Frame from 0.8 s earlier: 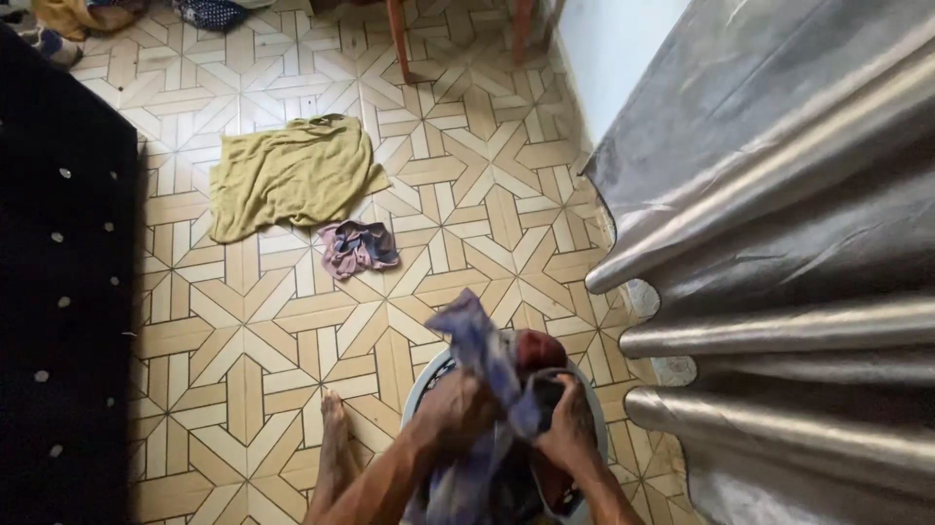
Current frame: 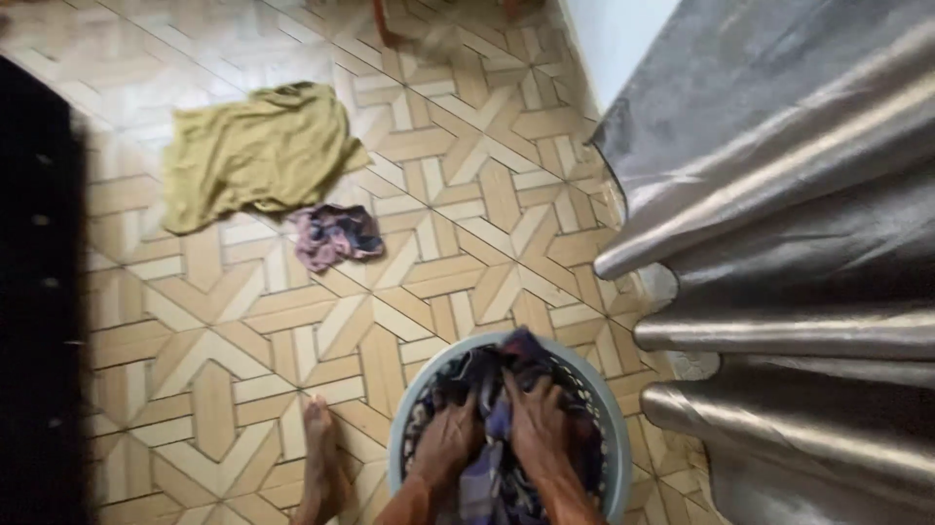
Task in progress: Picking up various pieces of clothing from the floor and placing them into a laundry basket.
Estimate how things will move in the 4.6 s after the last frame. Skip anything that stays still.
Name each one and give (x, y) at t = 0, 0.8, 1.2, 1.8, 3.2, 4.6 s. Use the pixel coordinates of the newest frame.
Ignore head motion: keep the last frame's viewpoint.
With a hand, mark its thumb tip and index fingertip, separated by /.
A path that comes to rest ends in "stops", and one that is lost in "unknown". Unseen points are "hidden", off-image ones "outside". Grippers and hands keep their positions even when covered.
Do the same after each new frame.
blue plaid garment: (500, 437) (452, 420) hidden hidden (432, 435) (445, 435)
pink and navy underwear: (336, 236) (336, 236) (336, 236) (329, 240) (518, 380) (518, 368)
round light blue laundry basket: (508, 442) (508, 442) (508, 442) (508, 442) (508, 442) (494, 423)
left hand: (475, 425)/(474, 390) (366, 313)/(367, 305) (327, 286)/(331, 280) (340, 304)/(340, 254) (492, 409)/(502, 371) (399, 388)/(393, 390)
right hand: (527, 416)/(510, 371) (384, 296)/(388, 282) (365, 293)/(366, 280) (332, 298)/(332, 288) (516, 432)/(506, 396) (577, 399)/(581, 357)

